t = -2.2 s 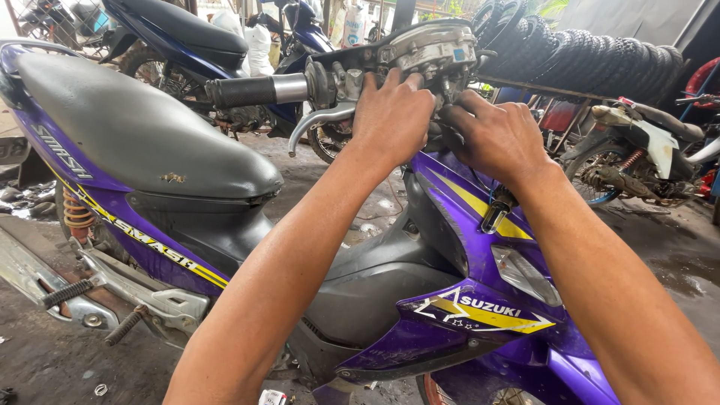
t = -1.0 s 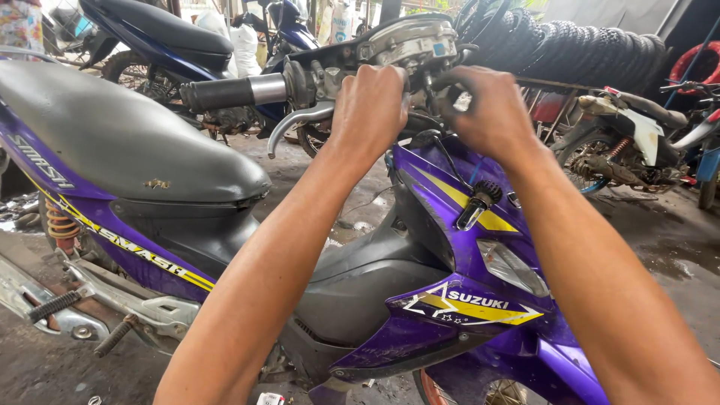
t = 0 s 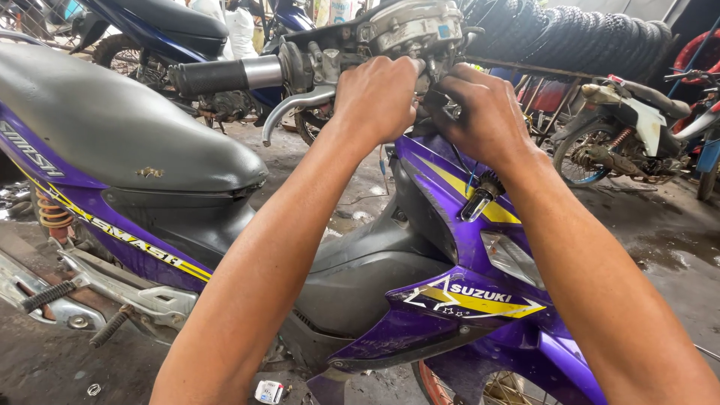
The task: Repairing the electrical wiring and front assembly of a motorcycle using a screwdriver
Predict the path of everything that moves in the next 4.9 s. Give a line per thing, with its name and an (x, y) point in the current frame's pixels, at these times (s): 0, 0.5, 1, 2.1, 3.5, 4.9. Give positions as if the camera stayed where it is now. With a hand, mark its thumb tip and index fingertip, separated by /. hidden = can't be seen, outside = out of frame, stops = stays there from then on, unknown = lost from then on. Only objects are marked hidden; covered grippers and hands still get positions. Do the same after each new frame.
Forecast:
left hand: (407, 104)/(407, 84) (411, 101)/(405, 86) (410, 99)/(408, 76) (412, 118)/(413, 76) (409, 116)/(412, 80) (386, 92)/(387, 52)
right hand: (429, 106)/(440, 101) (428, 104)/(439, 95) (429, 106)/(433, 93) (432, 119)/(430, 113) (427, 116)/(440, 93) (479, 357)/(485, 362)

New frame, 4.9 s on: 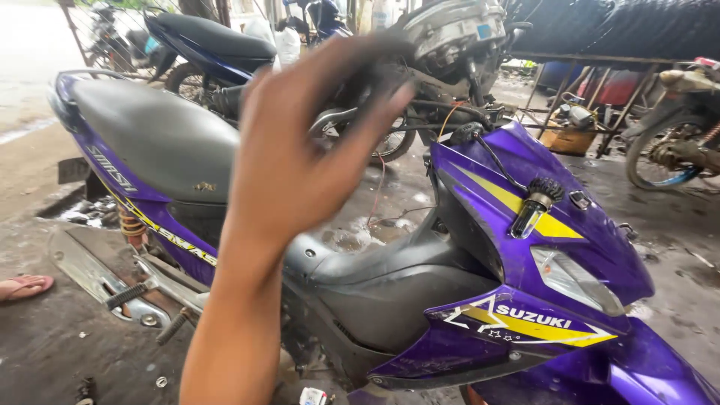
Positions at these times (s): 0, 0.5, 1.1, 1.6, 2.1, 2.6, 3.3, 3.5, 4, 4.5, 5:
thin blue wire: hidden hidden hidden (410, 208) (367, 163) (372, 166) (375, 163) (374, 163) (374, 165) (388, 177) (387, 168)
left hand: (412, 104)/(413, 61) outside outside (359, 205)/(344, 170) (348, 186)/(338, 141) (359, 163)/(361, 139) (362, 162)/(364, 138) (362, 161)/(364, 139) (364, 165)/(364, 141) (366, 162)/(368, 144) (361, 161)/(366, 147)
right hand: (534, 389)/(541, 395) outside outside (416, 229)/(424, 225) (378, 173)/(376, 172) (378, 173)/(382, 173) (380, 168)/(386, 173) (380, 167)/(386, 173) (383, 172)/(387, 180) (384, 198)/(380, 157) (393, 106)/(372, 74)

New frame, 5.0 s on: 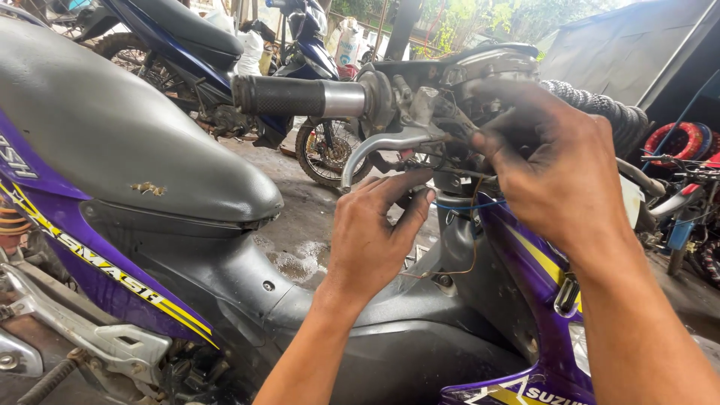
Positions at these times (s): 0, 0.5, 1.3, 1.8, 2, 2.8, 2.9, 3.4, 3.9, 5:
thin blue wire: (459, 207) (454, 203) (445, 201) (465, 201) (460, 205) (463, 209) (468, 213) (466, 215) (462, 212) (467, 208)
left hand: (430, 193)/(432, 177) (425, 193)/(427, 176) (419, 187)/(423, 174) (408, 199)/(429, 173) (409, 198)/(422, 172) (412, 206)/(424, 179) (414, 204)/(422, 177) (418, 203)/(424, 181) (418, 202)/(425, 183) (426, 200)/(424, 183)
right hand: (485, 137)/(470, 96) (470, 140)/(440, 123) (433, 206)/(436, 176) (444, 195)/(433, 184) (437, 199)/(438, 188) (453, 207)/(452, 200) (452, 209)/(456, 203) (452, 211)/(449, 203) (451, 209)/(447, 205) (478, 146)/(475, 148)

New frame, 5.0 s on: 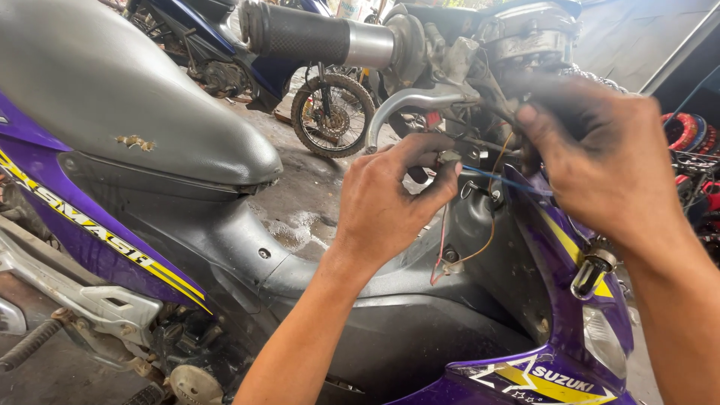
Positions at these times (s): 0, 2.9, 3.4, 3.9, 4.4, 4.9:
small black switch block: hidden outside outside (65, 361) (620, 181) (532, 146)
grey wiring connector: (448, 158) hidden hidden hidden (527, 133) (494, 138)
left hand: (455, 168)/(454, 149) outside outside (347, 376)/(342, 349) (499, 180)/(488, 163) (484, 152)/(488, 128)

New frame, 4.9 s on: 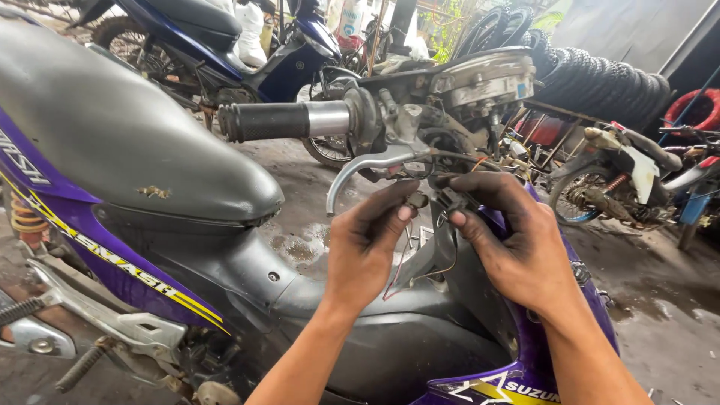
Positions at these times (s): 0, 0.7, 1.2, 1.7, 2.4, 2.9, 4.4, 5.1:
grey wiring connector: (416, 200) (409, 197) (408, 197) (400, 193) (402, 192) (401, 194) (416, 196) (416, 196)
red wiring connector: (395, 171) (395, 171) (395, 171) (395, 171) (395, 171) (395, 171) (389, 169) (418, 188)
left hand: (412, 209)/(416, 187) (408, 207)/(411, 186) (404, 204)/(410, 185) (392, 199)/(406, 185) (390, 198)/(408, 187) (390, 199)/(407, 185) (380, 184)/(380, 171) (404, 200)/(412, 186)

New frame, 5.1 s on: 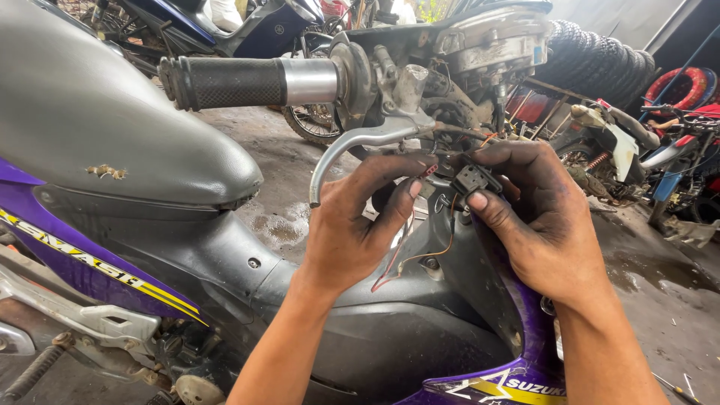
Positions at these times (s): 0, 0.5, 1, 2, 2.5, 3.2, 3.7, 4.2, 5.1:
left hand: (414, 187)/(425, 169) (433, 190)/(435, 171) (414, 180)/(427, 152) (423, 185)/(435, 168) (424, 180)/(429, 159) (427, 181)/(429, 167) (426, 179)/(426, 171) (432, 181)/(430, 172) (431, 175)/(429, 172)
right hand: (473, 195)/(484, 161) (487, 181)/(481, 149) (487, 181)/(483, 150) (488, 182)/(477, 149) (493, 181)/(482, 137) (492, 182)/(480, 140) (490, 184)/(478, 141) (487, 184)/(474, 153) (470, 195)/(462, 156)

